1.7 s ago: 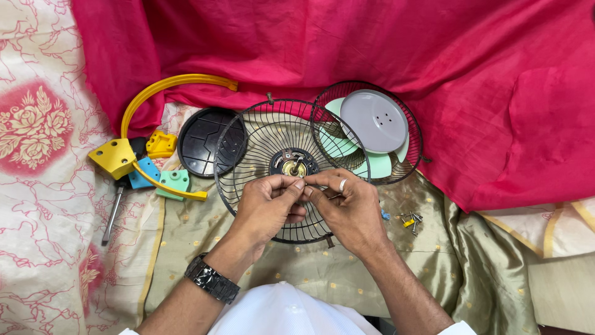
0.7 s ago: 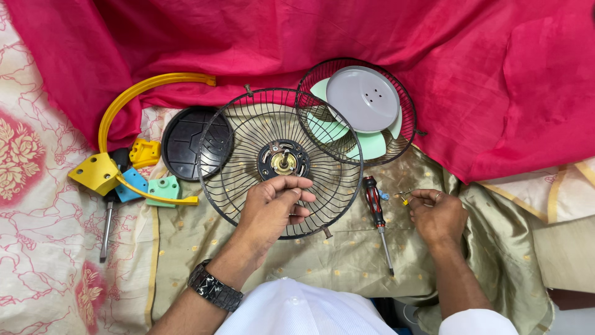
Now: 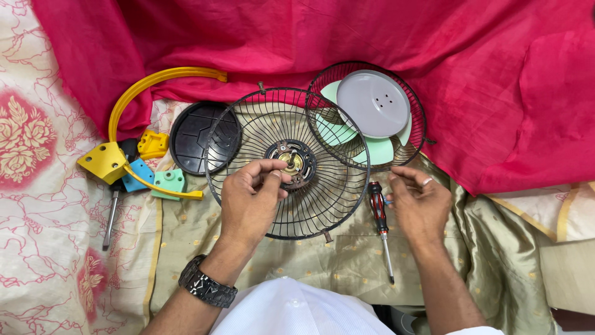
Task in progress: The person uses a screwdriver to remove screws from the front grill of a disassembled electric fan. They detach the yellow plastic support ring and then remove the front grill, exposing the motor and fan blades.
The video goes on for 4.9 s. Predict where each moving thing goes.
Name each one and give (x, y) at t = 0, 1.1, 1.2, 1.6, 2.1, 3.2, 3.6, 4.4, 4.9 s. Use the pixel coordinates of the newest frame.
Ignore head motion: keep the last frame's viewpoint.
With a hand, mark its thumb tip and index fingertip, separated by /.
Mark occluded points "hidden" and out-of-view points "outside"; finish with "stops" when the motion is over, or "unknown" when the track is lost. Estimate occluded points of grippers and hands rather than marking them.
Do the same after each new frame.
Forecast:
red and black screwdriver: (382, 230) (373, 199) (373, 199) (408, 204) (418, 109) (314, 122) (307, 122) (286, 122) (277, 121)
left hand: (277, 171)/(286, 166) (282, 175)/(285, 168) (282, 175)/(284, 169) (268, 173)/(270, 166) (289, 208)/(275, 162) (274, 214)/(278, 167) stops
right hand: (391, 177)/(391, 170) (365, 208)/(377, 192) (365, 207)/(378, 188) (400, 178)/(415, 162) (443, 96)/(499, 80) (322, 104)/(362, 64) (318, 105)/(356, 60) (286, 102)/(311, 48) (278, 93)/(286, 49)

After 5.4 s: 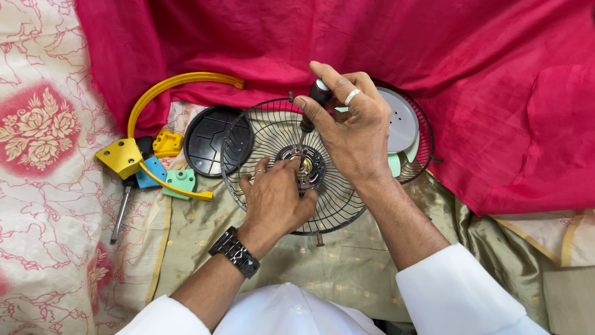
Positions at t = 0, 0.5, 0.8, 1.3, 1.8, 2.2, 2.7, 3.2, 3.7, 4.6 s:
red and black screwdriver: (309, 121) (311, 112) (314, 116) (317, 119) (316, 117) (322, 117) (328, 116) (317, 116) (315, 117) (323, 115)
left hand: (309, 196)/(298, 160) (313, 179)/(304, 158) (311, 182)/(306, 162) (309, 184)/(302, 166) (310, 182)/(304, 165) (310, 181)/(304, 163) (307, 182)/(302, 165) stops
right hand: (299, 102)/(312, 61) (296, 88)/(313, 48) (301, 96)/(323, 56) (310, 96)/(331, 60) (309, 96)/(321, 59) (310, 94)/(331, 59) (331, 96)/(344, 59) (313, 95)/(320, 55) (307, 93)/(318, 56) (327, 90)/(337, 54)

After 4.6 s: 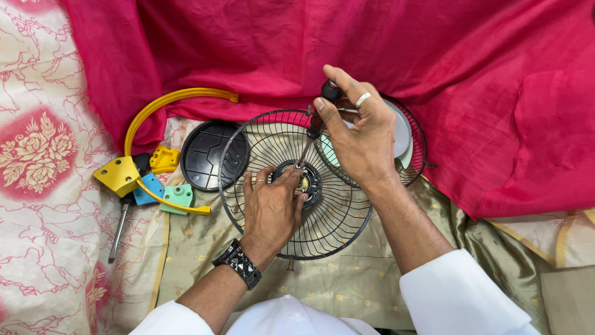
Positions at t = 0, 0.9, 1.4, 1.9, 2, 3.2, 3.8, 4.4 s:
right hand: (317, 104)/(326, 69) (321, 104)/(338, 69) (319, 104)/(337, 66) (328, 104)/(340, 66) (327, 101)/(337, 68) (306, 107)/(321, 77) (314, 104)/(324, 68) (302, 115)/(319, 77)

